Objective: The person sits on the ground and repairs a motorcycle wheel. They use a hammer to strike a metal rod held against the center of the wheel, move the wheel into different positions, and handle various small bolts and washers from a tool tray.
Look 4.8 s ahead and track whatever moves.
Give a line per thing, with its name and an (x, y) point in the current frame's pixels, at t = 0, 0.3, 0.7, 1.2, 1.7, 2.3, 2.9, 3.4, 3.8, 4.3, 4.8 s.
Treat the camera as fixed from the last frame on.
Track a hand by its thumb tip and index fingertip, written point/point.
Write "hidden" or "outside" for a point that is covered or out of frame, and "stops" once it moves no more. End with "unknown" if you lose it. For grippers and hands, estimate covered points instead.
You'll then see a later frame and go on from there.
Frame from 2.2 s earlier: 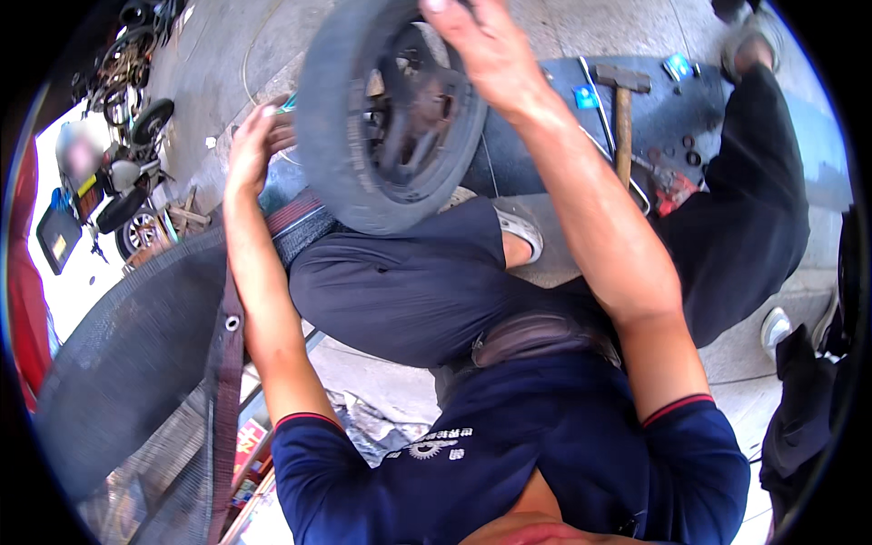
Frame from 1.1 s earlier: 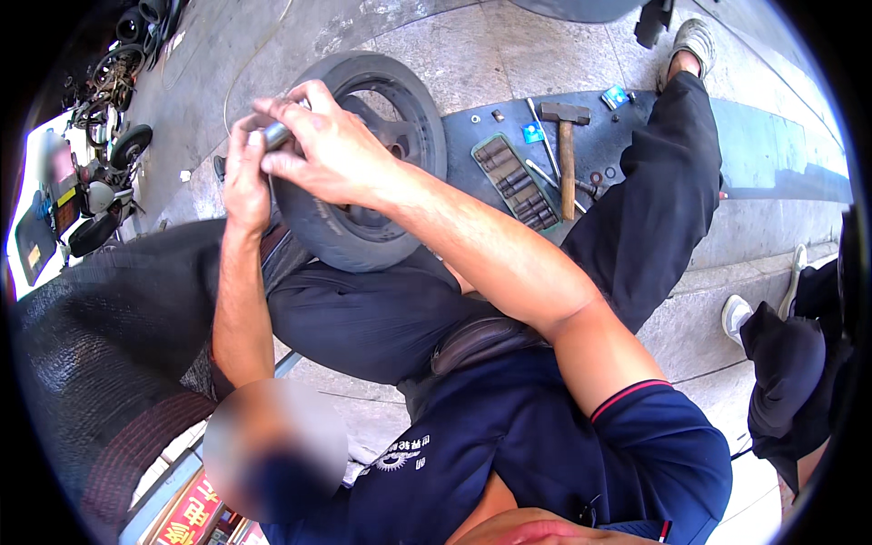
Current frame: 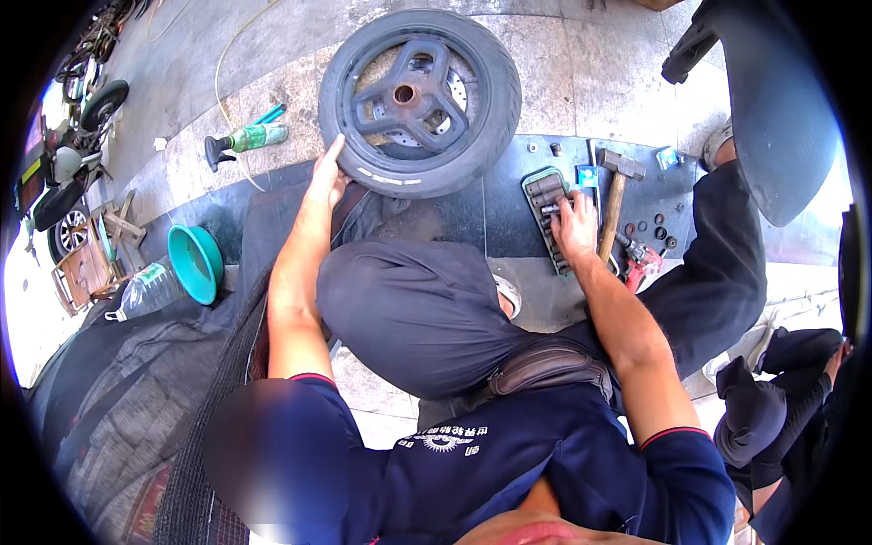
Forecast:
motorcycle wheel with black tire: (417, 104) (413, 97) (376, 140) (369, 164) (345, 154) (335, 162) (352, 154) (435, 162) (434, 156) (384, 168) (395, 171)
dark steel deep socket: (545, 195) (545, 195) (546, 193) (479, 168) (391, 163) (376, 163) hidden hidden hidden (277, 137) (437, 145)
left hand: (334, 137)/(339, 139) (335, 132)/(340, 130) (328, 151)/(267, 139) (272, 169)/(242, 155) (259, 172)/(235, 157) (248, 186)/(228, 171) (253, 173)/(236, 156) (377, 146)/(386, 146) (358, 128)/(380, 134) (225, 140)/(264, 117) (293, 132)/(285, 104)
right hand: (552, 219)/(551, 205) (555, 223)/(552, 206) (535, 199)/(559, 189) (465, 189)/(477, 151) (394, 173)/(389, 146) (381, 189)/(374, 164) (381, 193)/(375, 166) (466, 167)/(449, 170) (463, 165)/(443, 185) (419, 175)/(429, 143) (449, 150)/(438, 132)

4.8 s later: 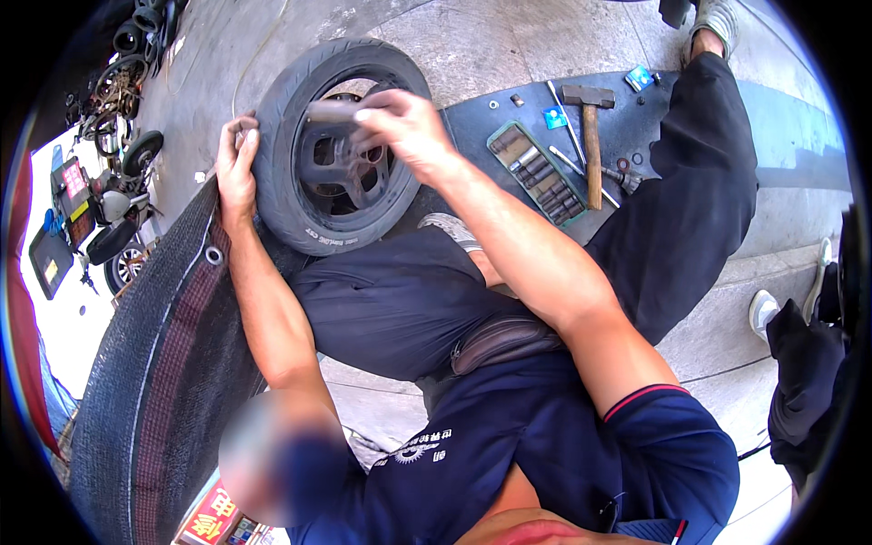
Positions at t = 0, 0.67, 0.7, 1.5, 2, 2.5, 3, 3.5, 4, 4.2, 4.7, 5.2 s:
motorcycle wheel with black tire: (343, 146) (340, 153) (341, 151) (341, 150) (337, 151) (334, 160) (338, 154) (338, 153) (344, 162) (373, 143) (377, 148) (381, 148)
hammer with wooden handle: (591, 129) (591, 129) (591, 129) (591, 129) (591, 129) (591, 129) (591, 129) (591, 129) (588, 118) (569, 111) (416, 136) (415, 148)
dark steel deep socket: (334, 112) (512, 152) (512, 149) hidden hidden (516, 142) stops
large dark steel deep socket: (505, 139) (505, 139) (505, 139) (508, 132) (505, 132) (366, 152) (368, 152) (365, 148) (381, 160) (397, 129) (371, 143) (371, 143)
left hand: (256, 134)/(252, 117) (284, 130)/(252, 110) (283, 131)/(252, 112) (289, 132)/(258, 111) (267, 138)/(246, 129) (253, 154)/(242, 149) (270, 140)/(246, 133) (275, 135)/(250, 131) (293, 156)/(254, 124) (298, 153)/(267, 132) (296, 158)/(285, 155) (297, 156)/(289, 155)
right hand: (359, 115)/(359, 106) (506, 170)/(516, 153) (503, 168)/(516, 151) (519, 134)/(524, 128) (503, 139)/(519, 123) (370, 163)/(373, 142) (375, 165)/(375, 134) (384, 166)/(376, 142) (577, 130)/(600, 126) (552, 114)/(573, 110) (412, 143)/(428, 133) (415, 146)/(433, 141)

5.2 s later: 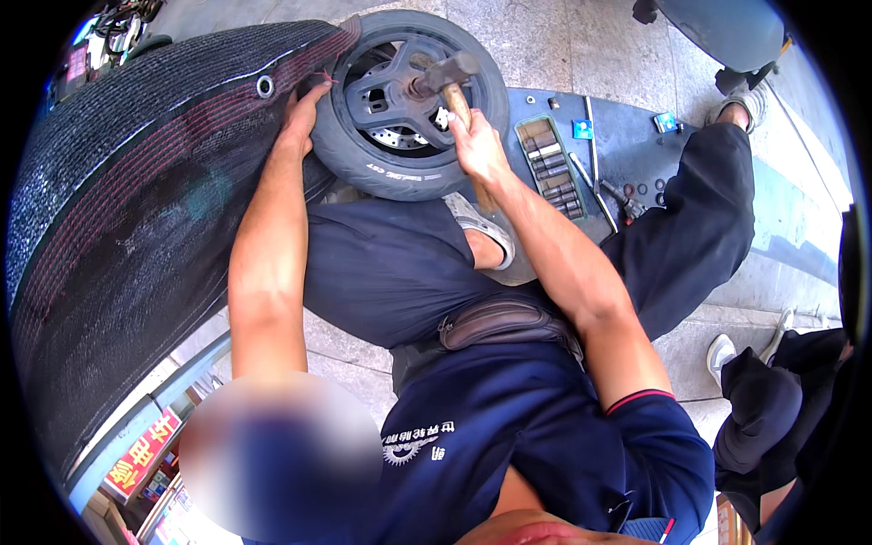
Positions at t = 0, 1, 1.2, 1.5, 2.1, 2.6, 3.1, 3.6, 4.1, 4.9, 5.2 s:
motorcycle wheel with black tire: (409, 104) (405, 109) (405, 103) (407, 104) (404, 108) (406, 108) (406, 108) (406, 113) (409, 105) (427, 109) (423, 112)
hammer with wooden handle: (459, 109) (575, 45) (460, 105) (540, 44) (523, 53) (464, 87) (466, 100) (473, 107) (475, 87) (590, 105) (627, 146)
large dark steel deep socket: (418, 87) (418, 87) (418, 87) (418, 87) (418, 87) (418, 87) (418, 87) (418, 87) (418, 87) (454, 86) (448, 83)
left hand: (324, 84)/(311, 84) (322, 90)/(302, 90) (328, 90)/(301, 89) (326, 87)/(306, 89) (324, 90)/(303, 91) (329, 89)/(307, 92) (331, 90)/(303, 91) (328, 90)/(298, 90) (334, 86)/(301, 89) (348, 77)/(314, 96) (330, 68)/(314, 100)
right hand: (457, 108)/(471, 111) (525, 41)/(525, 54) (453, 108)/(463, 118) (517, 43)/(518, 61) (503, 62)/(508, 73) (452, 93)/(466, 95) (459, 102)/(476, 103) (461, 105)/(478, 107) (466, 89)/(482, 93) (569, 120)/(588, 117) (607, 159)/(622, 159)

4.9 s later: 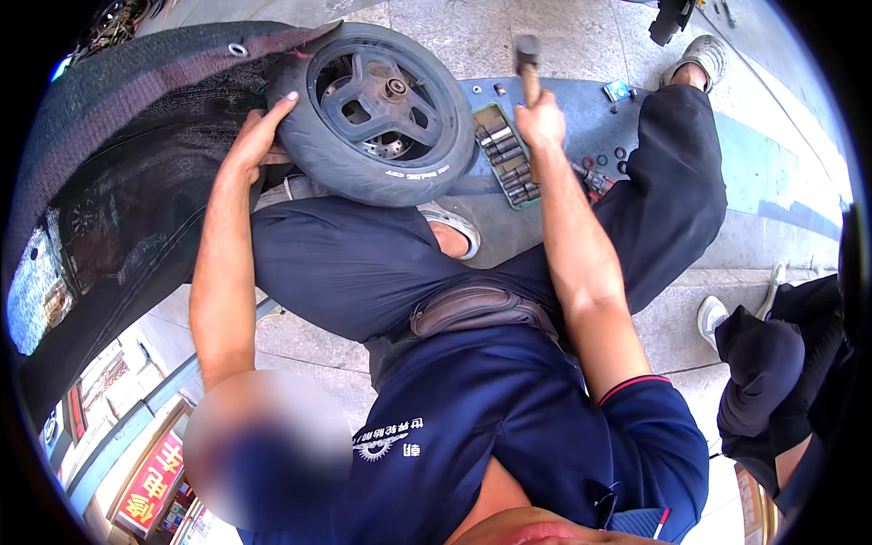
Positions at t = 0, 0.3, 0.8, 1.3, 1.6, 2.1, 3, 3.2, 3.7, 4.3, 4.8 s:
hammer with wooden handle: (531, 87) (580, 123) (591, 121) (587, 120) (587, 120) (587, 120) (587, 120) (587, 120) (583, 114) (462, 9) (410, 26)
L-shaped steel wrench: (545, 163) (545, 163) (545, 163) (548, 167) (550, 173) (466, 97) (419, 68) (418, 66) (353, 85) (341, 72) (325, 86)
large dark steel deep socket: (395, 89) (394, 84) (400, 81) (407, 82) (395, 84) (396, 80) (381, 78) (391, 71) (369, 78) stops
left hand: (296, 93)/(273, 114) (281, 87)/(274, 117) (301, 77)/(277, 81) (320, 70)/(288, 58) (308, 59)/(295, 70) (339, 53)/(327, 46) (377, 99)/(389, 58) (386, 77)/(381, 57) (341, 103)/(344, 88) (325, 83)/(317, 75) (318, 94)/(309, 91)
right hand: (516, 106)/(537, 101) (564, 141)/(580, 139) (575, 144)/(590, 136) (554, 183)/(556, 186) (543, 153)/(535, 140) (443, 97)/(465, 102) (411, 85)/(431, 85) (398, 82)/(420, 95) (567, 102)/(585, 103) (460, 16)/outside (413, 19)/(415, 16)

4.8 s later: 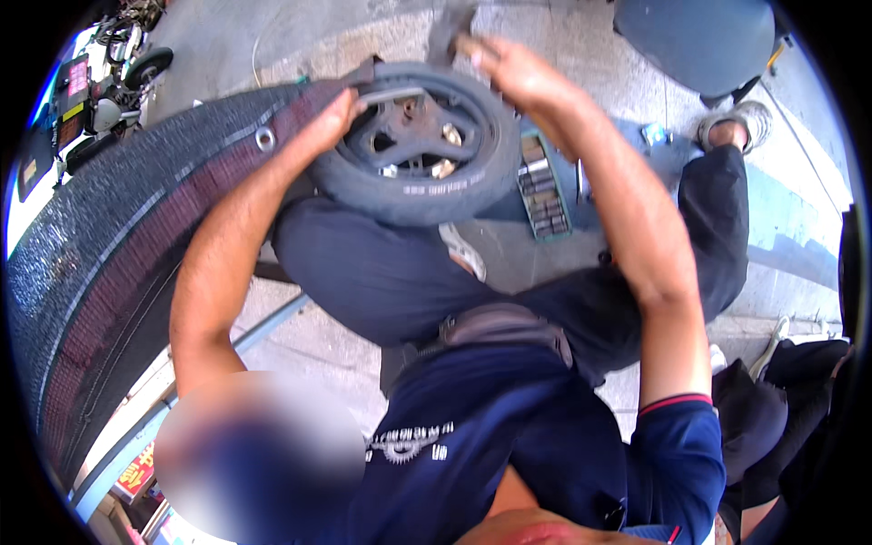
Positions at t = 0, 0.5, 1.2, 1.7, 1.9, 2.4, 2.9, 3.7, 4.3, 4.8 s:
hammer with wooden handle: (480, 54) (488, 77) (528, 49) (536, 67) (547, 54) (571, 48) (578, 53) (472, 53) (581, 83) (613, 172)
L-shaped steel wrench: (381, 97) (393, 101) (393, 100) (392, 92) (397, 94) (404, 93) (403, 94) (399, 101) (396, 65) (412, 95)
large dark steel deep socket: (410, 108) (410, 108) (410, 108) (410, 108) (410, 108) (410, 108) (410, 108) (410, 108) (440, 77) (455, 119)
left hand: (372, 101)/(362, 95) (376, 108)/(368, 98) (366, 111)/(355, 112) (376, 107)/(359, 107) (380, 104)/(364, 106) (382, 108)/(366, 109) (380, 111)/(364, 111) (382, 116)/(369, 116) (380, 82)/(367, 87) (390, 106)/(375, 105)
right hand: (482, 45)/(484, 39) (478, 60)/(483, 47) outside outside outside outside outside (464, 56)/(473, 33) (569, 92)/(592, 65) (581, 169)/(604, 147)

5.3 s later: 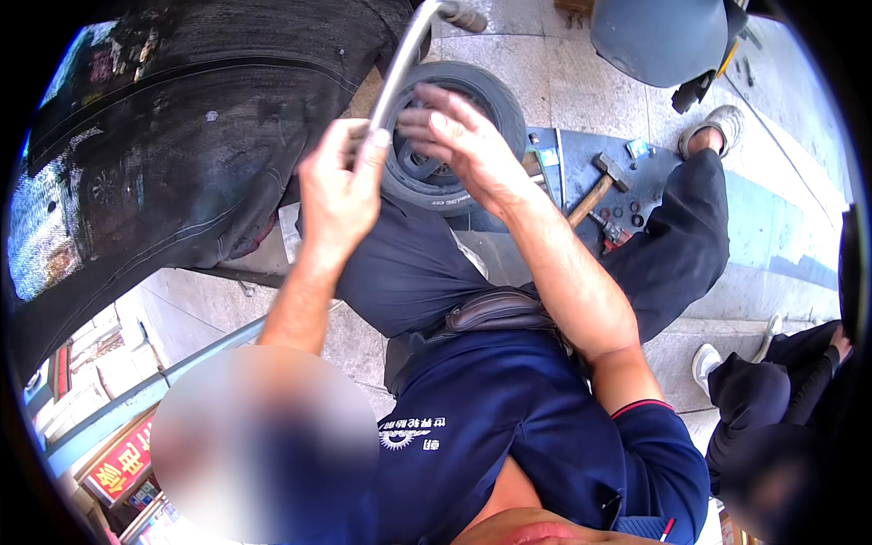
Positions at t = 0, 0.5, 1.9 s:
motorcycle wheel with black tire: (444, 138) (442, 128) (406, 107)
L-shaped steel wrench: (395, 75) (561, 166) (540, 218)
left hand: (384, 133)/(376, 131) (379, 164)/(386, 174) (374, 112)/(349, 74)
right hand: (434, 118)/(423, 97) (555, 161)/(563, 170) (415, 79)/(391, 44)

